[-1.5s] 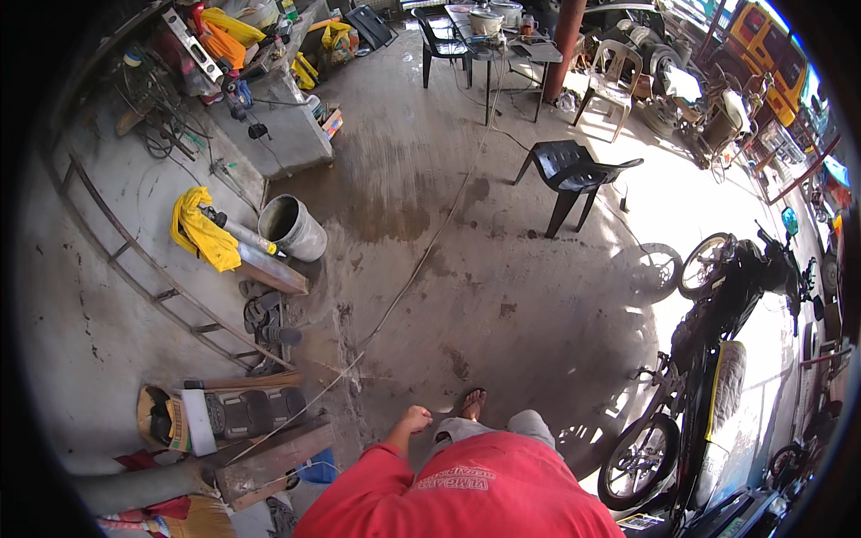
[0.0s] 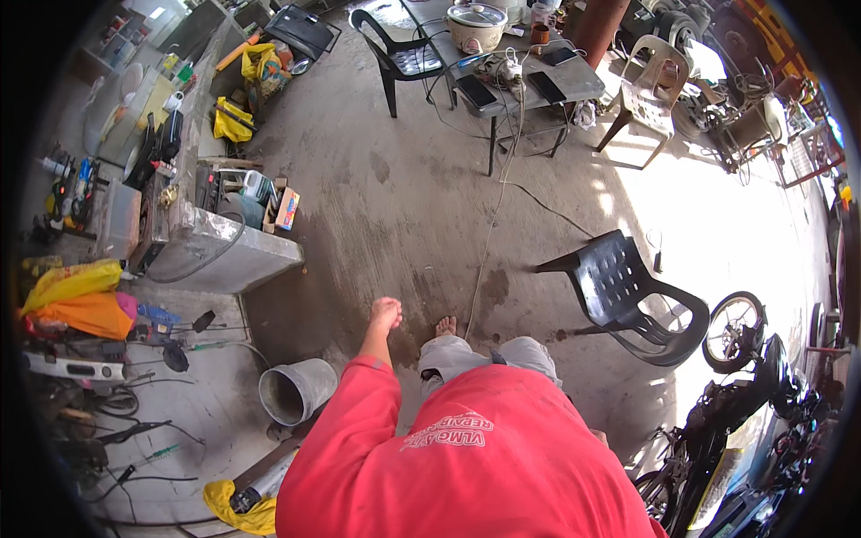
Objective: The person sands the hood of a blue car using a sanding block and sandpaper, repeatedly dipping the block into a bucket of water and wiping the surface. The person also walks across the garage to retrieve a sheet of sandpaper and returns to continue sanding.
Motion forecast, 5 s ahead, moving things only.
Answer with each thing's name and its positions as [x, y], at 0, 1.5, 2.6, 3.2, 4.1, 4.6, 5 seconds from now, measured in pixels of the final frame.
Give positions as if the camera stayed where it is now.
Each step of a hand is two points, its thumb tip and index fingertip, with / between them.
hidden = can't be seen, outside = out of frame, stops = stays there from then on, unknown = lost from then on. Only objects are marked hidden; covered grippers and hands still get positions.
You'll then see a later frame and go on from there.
flat metal scraper sheet: hidden [469, 109] [498, 454] outside outside outside outside
left hand: [399, 304]/[401, 306] [455, 95]/[452, 96] [505, 500]/[515, 504] outside outside outside outside
right hand: [581, 428]/[579, 432] [460, 350]/[459, 357] [488, 523]/[485, 515] [389, 480]/[385, 472] outside outside outside

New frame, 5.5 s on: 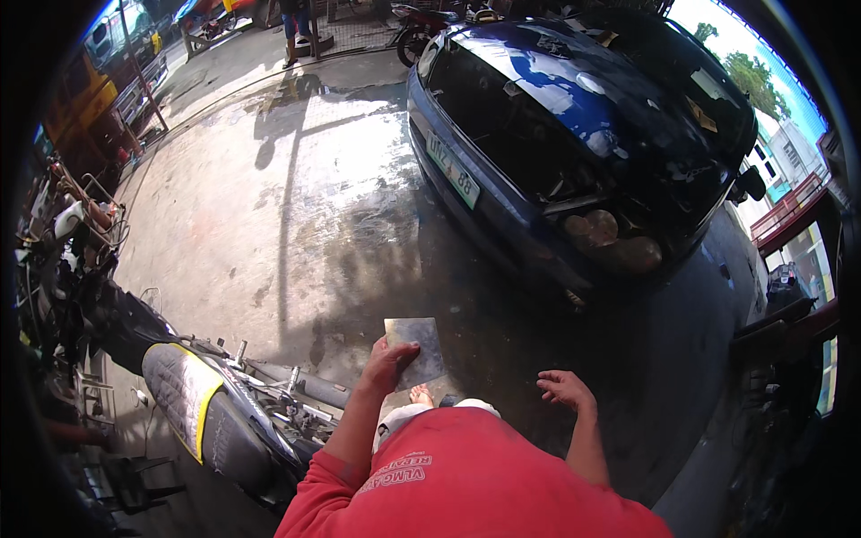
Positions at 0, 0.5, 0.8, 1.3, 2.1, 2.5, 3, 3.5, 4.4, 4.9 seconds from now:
flat metal scraper sheet: [414, 350] [328, 289] [306, 234] [285, 169] [390, 67] [455, 25] [468, 21] [472, 20] [456, 29] [476, 20]
sanding block with cream handle: hidden [485, 16] [485, 16] [485, 16] [487, 22] [511, 28] stops
left hand: [414, 346]/[412, 335] [327, 271]/[321, 269] [298, 293]/[292, 301] [294, 137]/[293, 140] [392, 44]/[395, 46] [455, 21]/[462, 22] [470, 21]/[482, 21] [476, 21]/[487, 21] [457, 16]/[461, 20] [476, 15]/[482, 18]
right hand: [539, 382]/[541, 376] [469, 225]/[477, 224] [419, 131]/[426, 132] [427, 62]/[434, 64] [487, 23]/[506, 20] [512, 33]/[530, 29] [510, 37]/[536, 42] [510, 35]/[534, 41] [460, 31]/[477, 29] [484, 25]/[500, 22]

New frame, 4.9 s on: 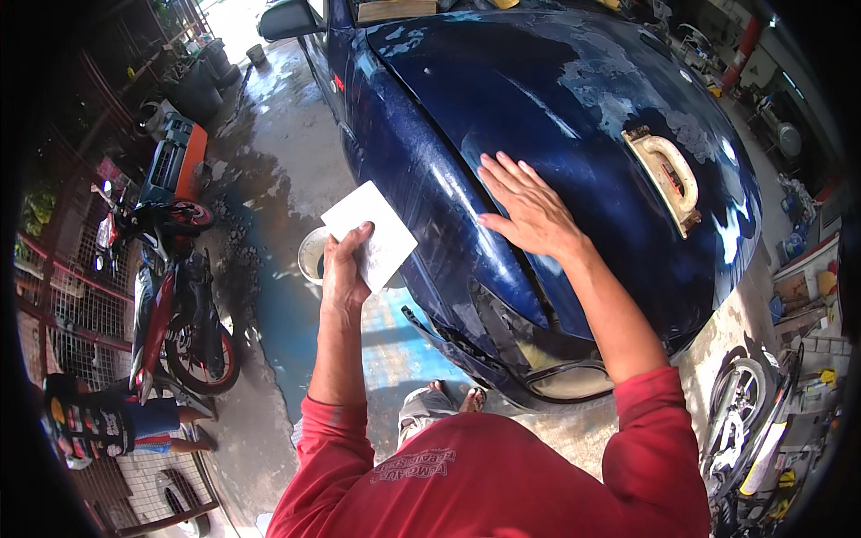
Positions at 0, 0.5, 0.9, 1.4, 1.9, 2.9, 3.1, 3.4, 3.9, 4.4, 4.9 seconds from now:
flat metal scraper sheet: [370, 235] [402, 98] [429, 105] [431, 99] [495, 144] [400, 113] [392, 107] [396, 84] [480, 65] [559, 76] [590, 87]
left hand: [368, 228]/[364, 211] [420, 107]/[432, 90] [433, 113]/[465, 100] [454, 112]/[473, 96] [492, 141]/[516, 125] [408, 110]/[411, 95] [398, 107]/[406, 92] [402, 83]/[412, 70] [486, 63]/[494, 56] [573, 79]/[585, 70] [584, 83]/[595, 73]
right hand: [483, 218]/[491, 164] [596, 258]/[632, 220] [601, 263]/[638, 224] [599, 260]/[634, 221] [595, 258]/[632, 221] [543, 206]/[579, 163] [516, 111]/[559, 91] [518, 87]/[565, 81] [557, 164]/[603, 144] [635, 226]/[676, 224] [633, 225]/[675, 222]

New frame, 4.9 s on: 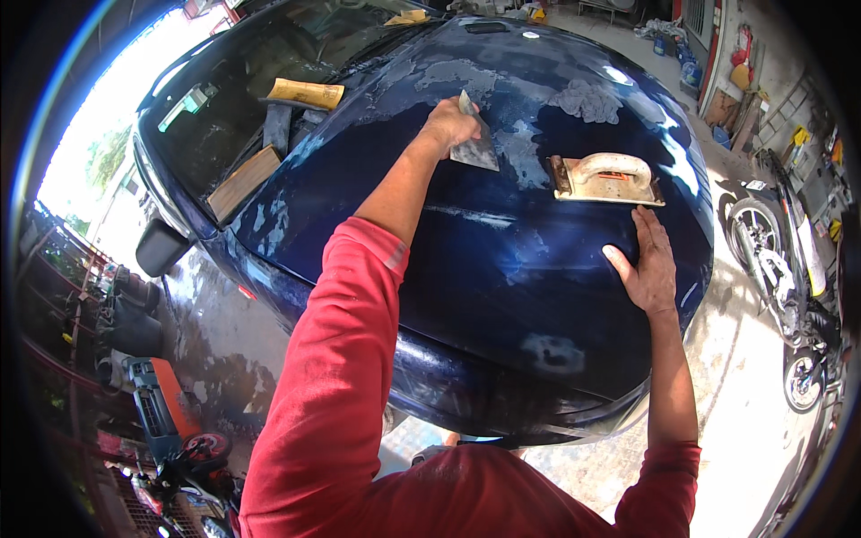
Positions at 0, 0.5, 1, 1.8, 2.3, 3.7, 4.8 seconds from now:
flat metal scraper sheet: [474, 136] [449, 138] [475, 128] [516, 150] [230, 250] [281, 282] [265, 250]
left hand: [466, 138]/[467, 117] [461, 133]/[467, 112] [475, 131]/[479, 110] [519, 151]/[510, 138] [234, 247]/[227, 234] [284, 292]/[283, 274] [266, 261]/[270, 251]
right hand: [608, 249]/[639, 212] [608, 248]/[641, 211] [608, 250]/[642, 212] [622, 242]/[646, 207] [632, 234]/[654, 205] [413, 268]/[401, 219] [412, 268]/[398, 221]

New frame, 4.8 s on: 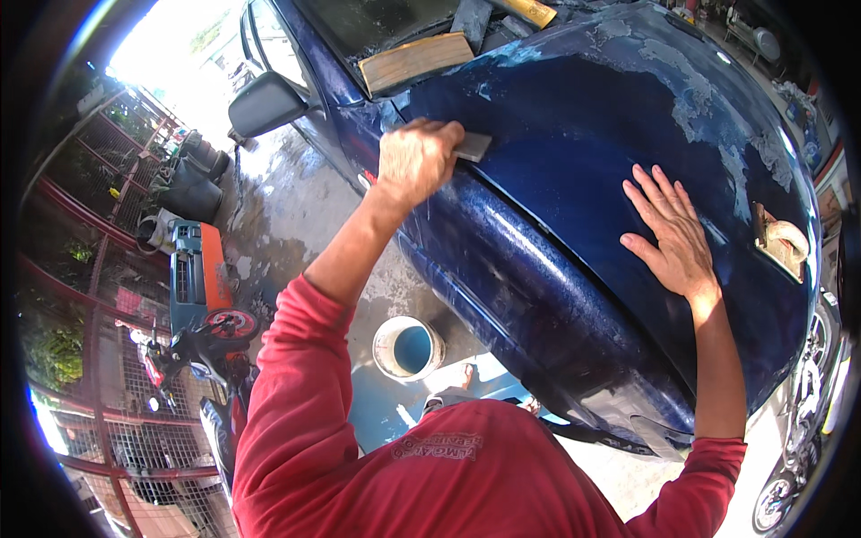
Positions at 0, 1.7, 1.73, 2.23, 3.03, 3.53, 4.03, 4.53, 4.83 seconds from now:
flat metal scraper sheet: [447, 143] [479, 170] [485, 181] [479, 116] [339, 72] [450, 65] [507, 75] [480, 73] [491, 57]
left hand: [443, 156]/[455, 147] [480, 176]/[487, 167] [481, 178]/[489, 169] [491, 124]/[491, 125] [341, 73]/[349, 68] [468, 67]/[480, 56] [506, 77]/[526, 60] [500, 75]/[511, 60] [509, 59]/[518, 45]
right hand: [625, 238]/[629, 183] [621, 244]/[628, 188] [621, 244]/[628, 188] [624, 240]/[629, 186] [439, 101]/[473, 64] [667, 187]/[703, 162] [661, 183]/[698, 159] stops

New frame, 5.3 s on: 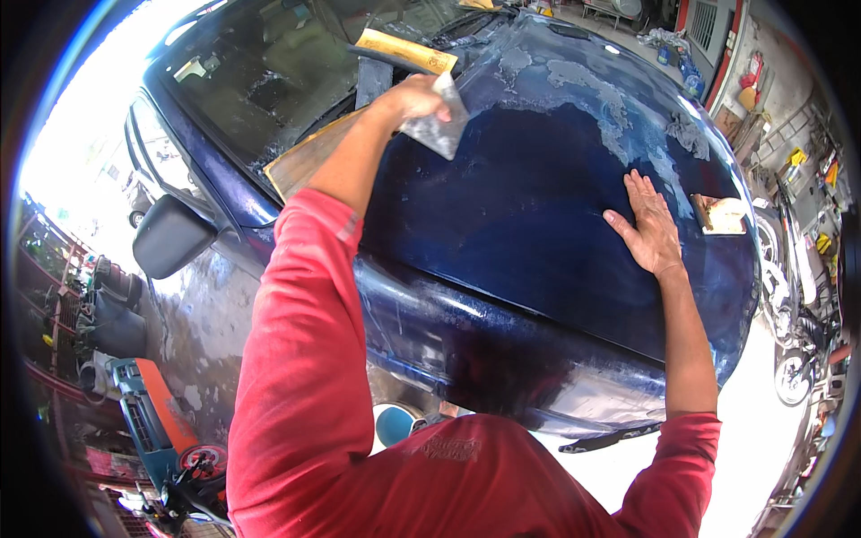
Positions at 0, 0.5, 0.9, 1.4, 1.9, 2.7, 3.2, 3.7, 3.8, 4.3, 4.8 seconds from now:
flat metal scraper sheet: [437, 118] [447, 100] [476, 85] [473, 80] [485, 79] [486, 79] [507, 92] [514, 85] [526, 76] [518, 85] [509, 79]
left hand: [437, 120]/[437, 99] [460, 97]/[462, 84] [487, 86]/[489, 74] [483, 80]/[481, 72] [488, 79]/[489, 72] [492, 73]/[486, 62] [509, 97]/[496, 91] [515, 90]/[498, 88] [525, 85]/[510, 78] [515, 88]/[499, 86] [507, 84]/[491, 76]

